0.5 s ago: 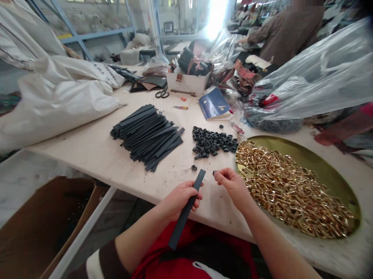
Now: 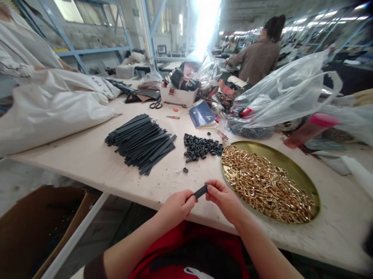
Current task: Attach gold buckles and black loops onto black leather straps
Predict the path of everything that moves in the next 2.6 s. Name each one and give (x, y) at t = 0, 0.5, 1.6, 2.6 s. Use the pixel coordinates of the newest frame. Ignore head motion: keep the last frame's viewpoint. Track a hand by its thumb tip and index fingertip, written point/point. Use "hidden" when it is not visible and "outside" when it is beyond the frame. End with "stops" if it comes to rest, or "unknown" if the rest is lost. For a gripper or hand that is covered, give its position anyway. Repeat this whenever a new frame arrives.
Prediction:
black leather strap: (196, 195) (201, 184) (207, 186) (204, 188)
left hand: (195, 197)/(197, 205) (200, 186)/(201, 191) (206, 189)/(206, 194) (208, 188)/(208, 195)
right hand: (207, 187)/(206, 185) (212, 183)/(209, 175) (226, 169)/(226, 170) (212, 180)/(210, 180)

